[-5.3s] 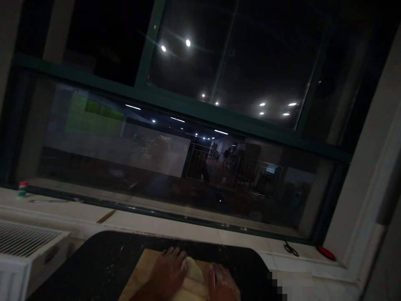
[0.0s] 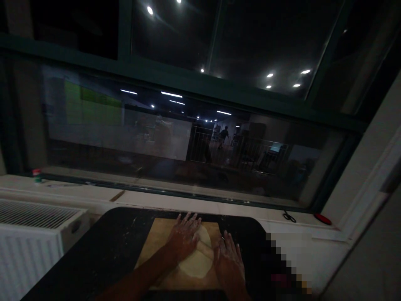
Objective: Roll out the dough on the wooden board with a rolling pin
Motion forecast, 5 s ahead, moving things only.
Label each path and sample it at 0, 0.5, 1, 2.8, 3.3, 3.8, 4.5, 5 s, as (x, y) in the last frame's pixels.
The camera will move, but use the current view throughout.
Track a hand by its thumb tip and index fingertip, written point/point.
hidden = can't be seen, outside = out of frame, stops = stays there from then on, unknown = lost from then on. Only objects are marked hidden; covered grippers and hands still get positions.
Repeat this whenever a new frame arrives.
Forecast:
wooden rolling pin: (206, 250) (200, 257) (207, 226) (201, 229) (200, 232) (199, 234) (187, 284) (197, 247)
left hand: (195, 234)/(202, 221) (188, 249)/(197, 236) (198, 210)/(200, 207) (192, 210)/(192, 209) unknown
right hand: (219, 249)/(218, 238) (208, 265)/(207, 250) (219, 210)/(220, 217) (215, 214)/(215, 216) unknown

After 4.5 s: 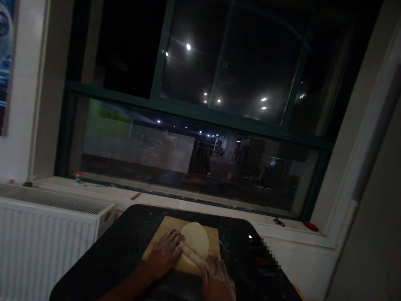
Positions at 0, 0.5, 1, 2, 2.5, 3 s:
wooden rolling pin: (192, 255) (199, 235) (198, 225) (196, 243) (196, 223) (197, 225)
left hand: (180, 245)/(185, 237) (190, 222)/(193, 219) (192, 211)/(193, 208) (182, 244)/(188, 232) (191, 213)/(191, 208) (187, 212)/(187, 211)
right hand: (207, 265)/(209, 255) (212, 226)/(210, 225) unknown

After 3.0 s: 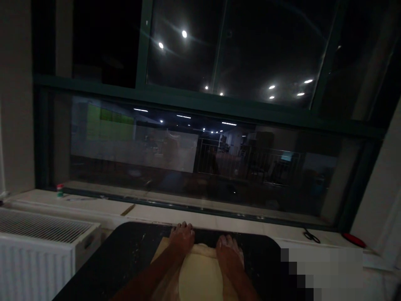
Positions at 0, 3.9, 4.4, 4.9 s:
wooden rolling pin: (204, 251) (203, 293) (208, 266) (199, 295)
left hand: (191, 231)/(191, 229) (187, 293)/(199, 270) (191, 248)/(196, 232) (182, 290)/(191, 270)
right hand: (220, 243)/(219, 239) (220, 285)/(219, 266) (224, 248)/(225, 238) outside/(217, 293)

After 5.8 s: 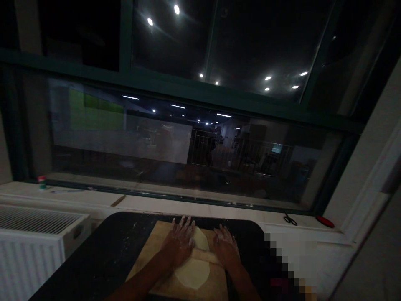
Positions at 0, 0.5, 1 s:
wooden rolling pin: (203, 255) (195, 279) (195, 248)
left hand: (191, 239)/(195, 224) (181, 283)/(193, 262) (182, 241)/(186, 232)
right hand: (218, 238)/(216, 230) (212, 281)/(211, 263) (201, 224)/(199, 218)

